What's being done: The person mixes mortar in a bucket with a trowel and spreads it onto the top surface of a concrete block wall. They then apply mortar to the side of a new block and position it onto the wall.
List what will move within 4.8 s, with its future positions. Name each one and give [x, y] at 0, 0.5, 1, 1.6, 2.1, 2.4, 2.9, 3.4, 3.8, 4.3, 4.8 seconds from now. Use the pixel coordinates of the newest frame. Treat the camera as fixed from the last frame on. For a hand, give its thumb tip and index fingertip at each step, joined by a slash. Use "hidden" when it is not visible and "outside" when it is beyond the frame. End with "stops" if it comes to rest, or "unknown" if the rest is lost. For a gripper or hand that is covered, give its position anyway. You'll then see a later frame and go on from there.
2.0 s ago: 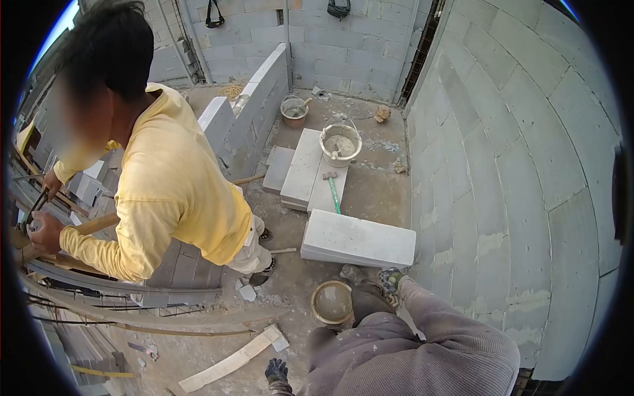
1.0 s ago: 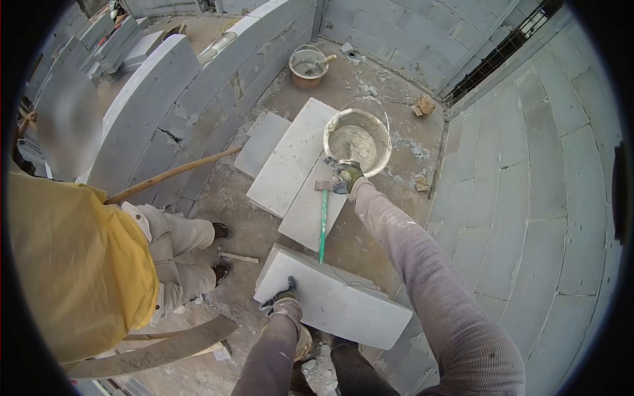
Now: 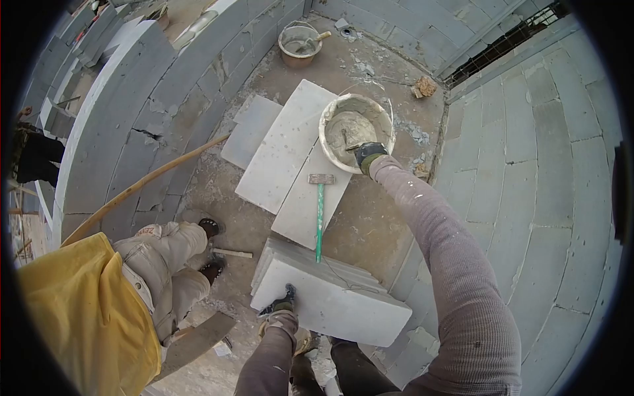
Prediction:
trowel with light wooden handle: [354, 148] [361, 131] [350, 141] [336, 135] [340, 131] [340, 146] [347, 149] [383, 163] [380, 157] [348, 145] [353, 153]
left hand: [285, 301]/[281, 304] [286, 302]/[283, 305] [286, 304]/[284, 307] [287, 306]/[285, 309] [287, 308]/[286, 312] [288, 308]/[287, 312] [287, 304]/[286, 308] [286, 300]/[285, 304] [284, 301]/[284, 304] [285, 299]/[284, 302] [273, 321]/[275, 318]
right hand: [361, 145]/[361, 137] [384, 138]/[383, 127] [360, 140]/[362, 137] [343, 135]/[345, 129] [358, 122]/[356, 117] [352, 153]/[352, 146] [356, 155]/[360, 144] [418, 169]/[407, 175] [402, 174]/[399, 170] [355, 145]/[361, 137] [335, 388]/[341, 373]

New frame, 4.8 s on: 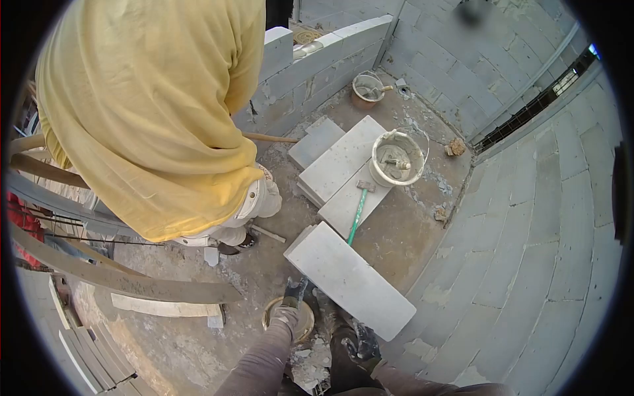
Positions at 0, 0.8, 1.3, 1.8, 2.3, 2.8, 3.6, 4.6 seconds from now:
left hand: [302, 275]/[301, 279] outside outside [122, 379]/[127, 378] [83, 343]/[89, 346] [57, 274]/[60, 276] [56, 166]/[58, 168] [68, 170]/[73, 163]
right hand: [346, 339]/[357, 322] [261, 364]/[263, 361] [223, 373]/[225, 370] [105, 289]/[110, 289] [68, 275]/[73, 274] [77, 236]/[79, 240] [70, 201]/[70, 207] [99, 191]/[102, 194]

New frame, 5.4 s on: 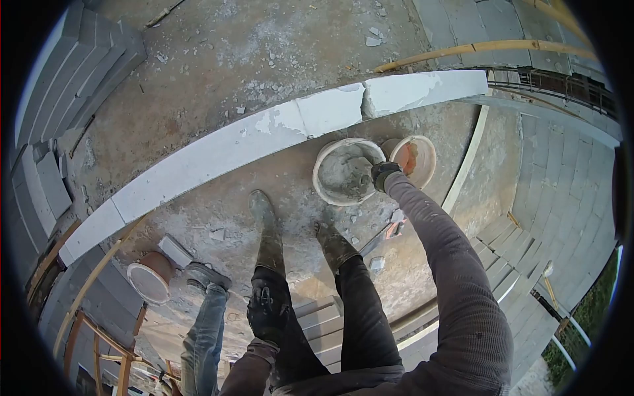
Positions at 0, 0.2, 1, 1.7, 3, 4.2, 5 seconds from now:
mortar-covered trowel: [363, 168] [368, 165] [336, 184] [329, 150] [339, 174] [345, 183] [351, 205]
mortar-crusted orange bucket of dark grey mortar: [349, 172] [349, 172] [344, 164] [339, 165] [339, 165] [339, 165] [338, 194]
left hand: [285, 304]/[266, 286] [285, 304]/[266, 286] [293, 297]/[276, 276] unknown
right hand: [373, 178]/[377, 172] [370, 173]/[373, 171] [348, 176]/[343, 182] [321, 154]/[323, 154] [338, 175]/[342, 171] [347, 186]/[348, 183] [347, 214]/[352, 208]

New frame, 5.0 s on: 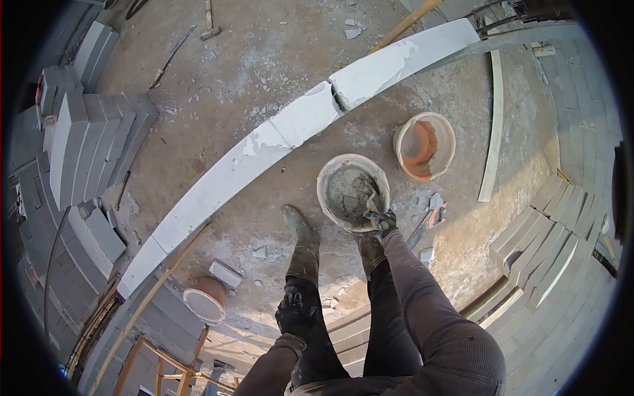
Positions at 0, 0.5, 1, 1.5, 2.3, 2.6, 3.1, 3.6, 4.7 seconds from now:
mortar-covered trowel: [372, 201] [362, 178] [370, 155] [370, 147] [365, 207] [348, 224] [345, 224] [353, 225] [348, 213]
mortar-crusted orange bucket of dark grey mortar: [354, 193] [347, 176] [354, 165] [354, 163] [352, 198] [342, 208] [343, 213] stops
right hand: [366, 211]/[373, 205] [362, 186]/[361, 181] [368, 151]/[365, 155] [374, 143]/[371, 143] [357, 223]/[363, 220] [335, 235]/[342, 233] [333, 231]/[346, 225] [346, 235]/[352, 228] [345, 227]/[350, 223]

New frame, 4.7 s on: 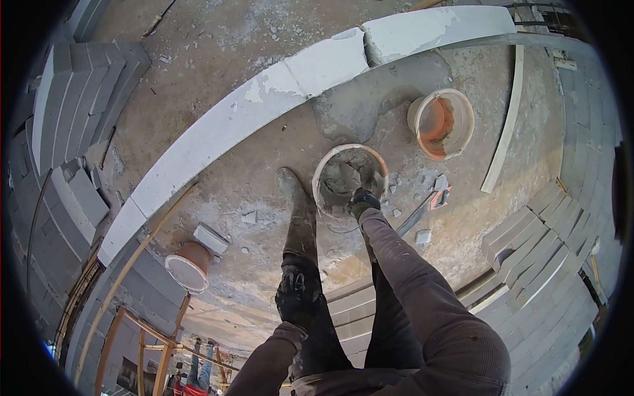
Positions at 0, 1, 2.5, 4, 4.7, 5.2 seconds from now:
mortar-covered trowel: [355, 182] [346, 184] [372, 200] [336, 186] [340, 174] [332, 194]
right hand: [350, 198]/[355, 194] [343, 200]/[348, 192] [371, 217]/[374, 212] [330, 201]/[333, 198] [330, 197]/[335, 189] [345, 216]/[346, 212]

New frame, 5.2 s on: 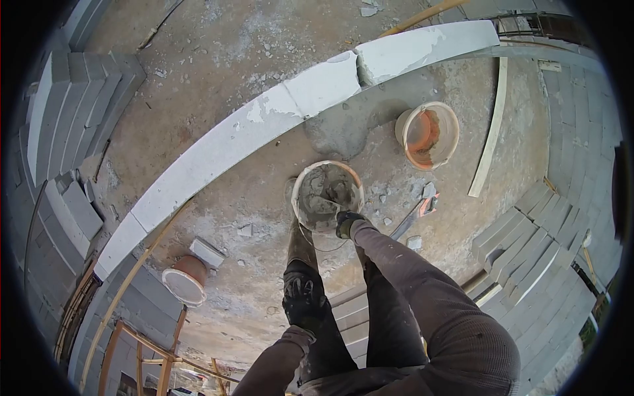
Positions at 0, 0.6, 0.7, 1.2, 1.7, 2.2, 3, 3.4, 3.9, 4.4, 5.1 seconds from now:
mortar-covered trowel: [326, 206] [325, 193] [325, 194] [329, 213] [330, 188] [327, 214] [329, 203] [327, 219] [342, 190] [321, 208] [338, 204]
right hand: [339, 226]/[340, 222] [323, 207]/[325, 205] [323, 208]/[325, 206] [333, 230]/[336, 227] [332, 200]/[333, 197] [328, 234]/[329, 229] [327, 211]/[330, 207] [328, 231]/[331, 230] [336, 201]/[339, 199] [314, 218]/[316, 221] [334, 211]/[333, 209]

